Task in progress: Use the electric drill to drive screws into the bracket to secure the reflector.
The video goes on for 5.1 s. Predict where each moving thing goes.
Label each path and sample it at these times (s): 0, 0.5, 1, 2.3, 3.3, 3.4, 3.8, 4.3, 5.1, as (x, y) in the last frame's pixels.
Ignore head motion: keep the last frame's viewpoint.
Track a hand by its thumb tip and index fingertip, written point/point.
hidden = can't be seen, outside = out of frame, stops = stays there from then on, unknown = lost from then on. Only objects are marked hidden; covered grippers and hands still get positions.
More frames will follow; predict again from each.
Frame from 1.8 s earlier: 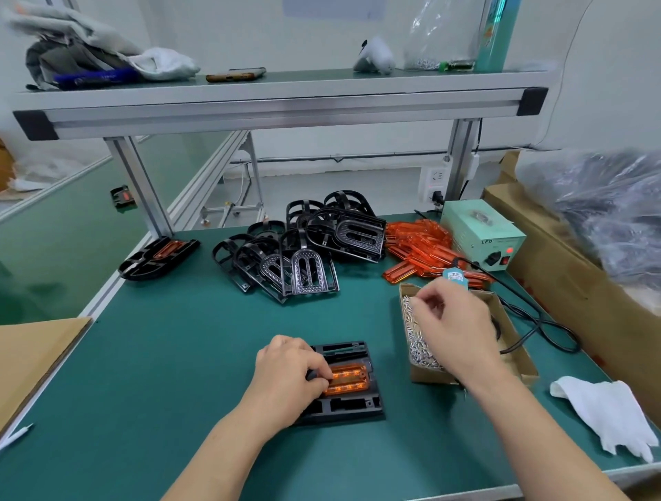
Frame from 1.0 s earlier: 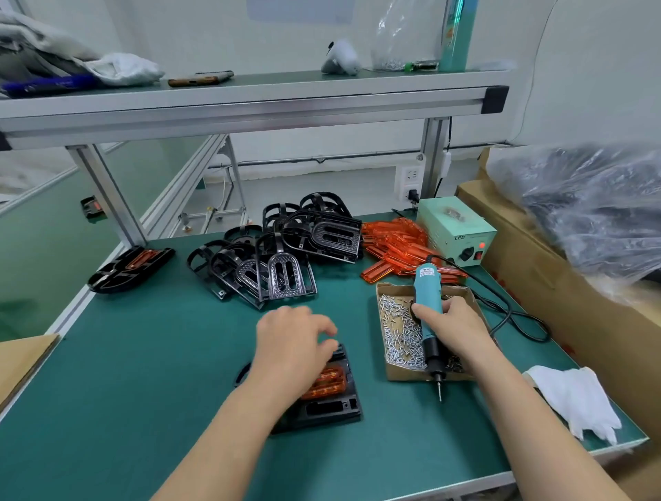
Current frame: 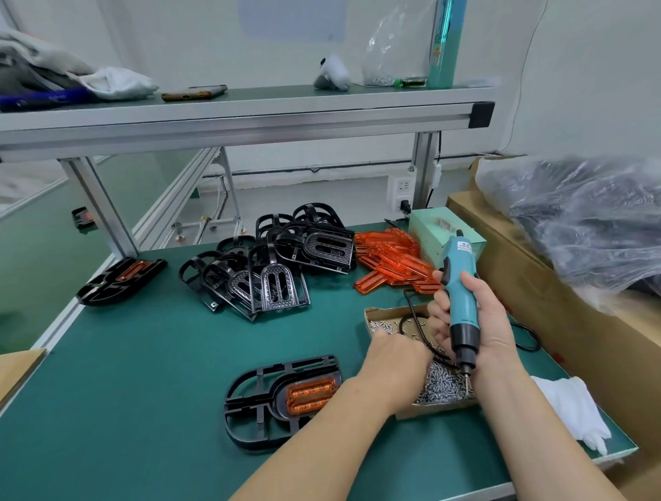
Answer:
teal electric screwdriver: (462, 302) (454, 281) (443, 267) (400, 278) (293, 295) (291, 295) (272, 300) (274, 301) (274, 260)
small silver screw: hidden (390, 349) (354, 343) (331, 376) hidden hidden hidden hidden hidden
left hand: (412, 366)/(420, 371) (382, 350)/(381, 340) (353, 355)/(347, 344) (323, 436)/(298, 350) (322, 438)/(287, 361) (322, 437)/(288, 366) (322, 437)/(292, 373) (321, 437)/(293, 374) (322, 436)/(286, 362)
right hand: (455, 271)/(433, 275) (438, 244)/(432, 252) (423, 238)/(435, 248) (369, 260)/(380, 269) (265, 292)/(278, 298) (261, 293)/(276, 298) (242, 302)/(258, 308) (243, 306)/(258, 309) (237, 274)/(252, 279)

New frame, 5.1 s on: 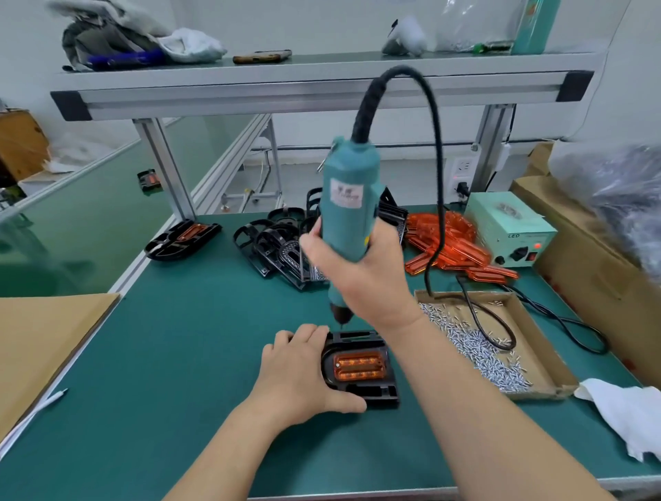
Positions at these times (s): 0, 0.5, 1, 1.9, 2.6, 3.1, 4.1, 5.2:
teal electric screwdriver: (347, 225) (540, 226) (563, 250) (555, 235) (544, 234) (522, 245) (444, 261) (412, 266)
small silver screw: hidden hidden hidden (423, 319) (413, 314) (408, 323) (387, 357) hidden
left hand: (368, 405)/(334, 331) (415, 340)/(401, 296) (446, 347)/(462, 350) (424, 326)/(421, 321) (418, 322)/(412, 318) (404, 332)/(404, 327) (374, 400)/(346, 319) (374, 401)/(348, 320)
right hand: (306, 237)/(318, 245) (496, 210)/(508, 216) (519, 231)/(536, 237) (519, 203)/(534, 216) (508, 202)/(519, 215) (491, 216)/(505, 229) (408, 247)/(417, 258) (379, 256)/(389, 271)

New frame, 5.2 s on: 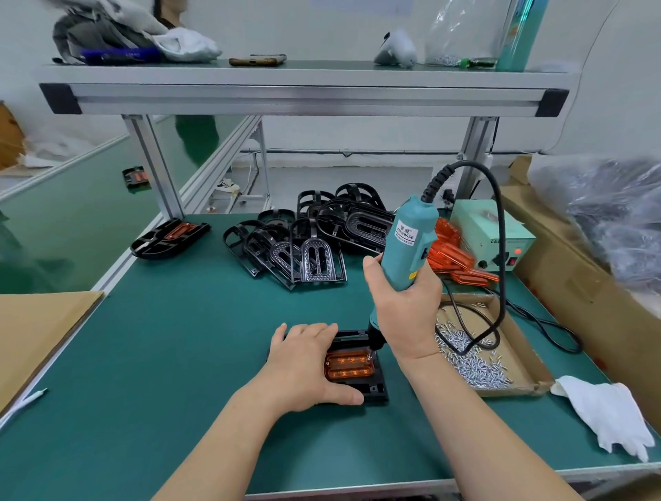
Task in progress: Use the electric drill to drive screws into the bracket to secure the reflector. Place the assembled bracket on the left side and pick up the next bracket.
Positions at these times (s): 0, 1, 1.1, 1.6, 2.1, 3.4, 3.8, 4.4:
teal electric screwdriver: (402, 267) (396, 273) (400, 273) (442, 236) (486, 293) (475, 315) stops
black bracket with orange reflector: (327, 369) (327, 369) (327, 369) (327, 369) (327, 369) (304, 353) (228, 289) hidden
left hand: (362, 398)/(338, 320) (364, 397)/(339, 320) (363, 397)/(338, 321) (362, 397)/(337, 320) (363, 398)/(336, 319) (306, 391)/(286, 307) (244, 318)/(199, 267) unknown
right hand: (370, 257)/(379, 271) (361, 268)/(377, 283) (364, 267)/(374, 278) (397, 225)/(402, 240) (497, 260)/(484, 276) (380, 364)/(381, 327) (344, 386)/(335, 358) unknown

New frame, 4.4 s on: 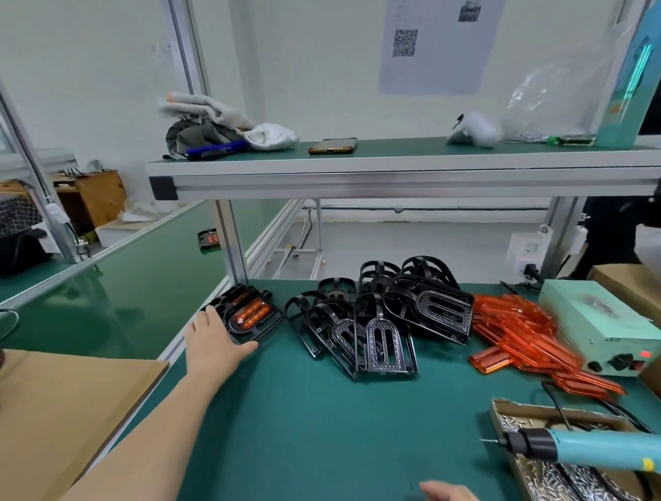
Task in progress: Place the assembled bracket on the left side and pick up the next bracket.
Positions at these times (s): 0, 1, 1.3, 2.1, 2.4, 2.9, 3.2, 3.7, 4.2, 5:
black plastic bracket: (430, 308) (430, 308) (430, 308) hidden hidden (411, 351) (388, 410) (377, 489) outside outside

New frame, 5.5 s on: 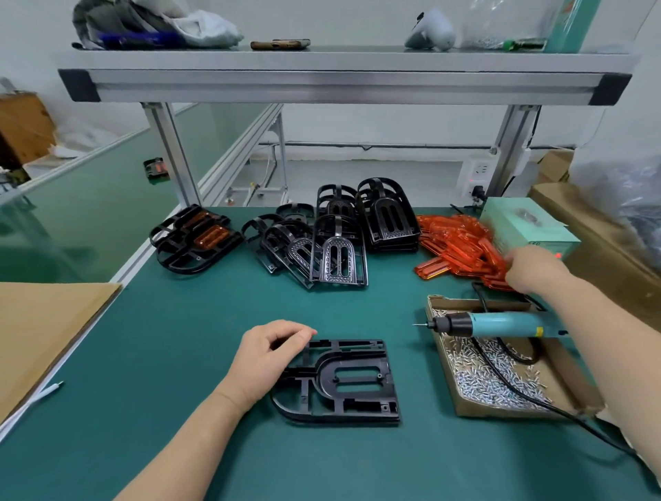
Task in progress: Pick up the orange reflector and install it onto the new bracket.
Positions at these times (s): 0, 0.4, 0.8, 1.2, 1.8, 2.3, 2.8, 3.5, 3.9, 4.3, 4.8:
orange reflector: hidden hidden hidden (513, 281) (455, 257) (412, 294) (388, 322) (359, 326) (358, 353) (360, 370) (359, 375)
left hand: (306, 333)/(317, 338) (305, 349)/(318, 339) (305, 346)/(318, 339) (305, 344)/(319, 340) (305, 345)/(320, 340) (312, 338)/(322, 327) (363, 332)/(359, 276) (337, 321)/(341, 336) (346, 325)/(346, 332) (316, 326)/(330, 327) (335, 350)/(343, 348)
right hand: (518, 273)/(509, 268) (492, 275)/(501, 257) (516, 280)/(509, 267) (510, 294)/(509, 283) (460, 258)/(450, 256) (417, 286)/(403, 289) (394, 309)/(381, 313) (369, 317)/(369, 294) (363, 356)/(345, 317) (363, 379)/(355, 342) (366, 383)/(358, 346)

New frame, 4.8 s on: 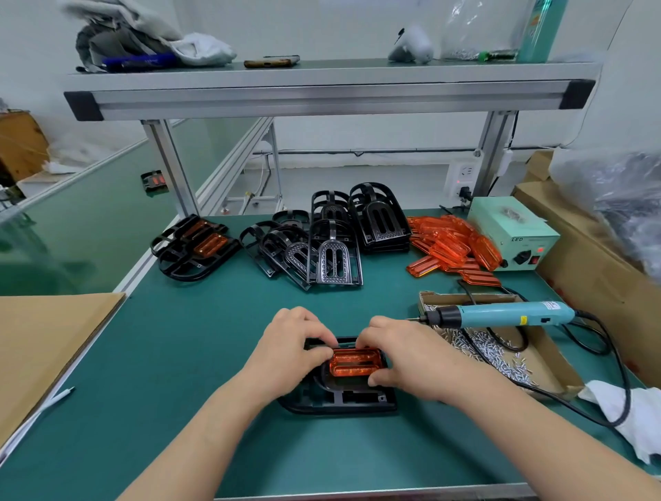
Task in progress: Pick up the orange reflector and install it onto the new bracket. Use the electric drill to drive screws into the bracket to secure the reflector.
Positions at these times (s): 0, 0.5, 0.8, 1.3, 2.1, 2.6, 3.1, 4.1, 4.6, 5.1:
teal electric screwdriver: (498, 314) (498, 314) (498, 314) (498, 314) (499, 314) (540, 306) (552, 303) (522, 264) (517, 264) (510, 261)
orange reflector: (355, 362) (355, 370) (359, 371) (385, 377) stops
left hand: (334, 346)/(341, 343) (346, 367)/(347, 367) (346, 367)/(345, 370) (345, 370)/(343, 374) (348, 377)/(345, 380) (394, 332)/(392, 332) (455, 345)/(456, 342) (413, 329)/(407, 319) (411, 334)/(404, 322) (403, 333)/(399, 325)
right hand: (364, 375)/(355, 342) (364, 373)/(358, 353) (369, 365)/(361, 353) (477, 304)/(478, 307) (483, 292)/(487, 303) (539, 270)/(518, 281) (544, 268)/(521, 264) (492, 231)/(498, 238) (489, 233)/(494, 240) (481, 232)/(492, 239)

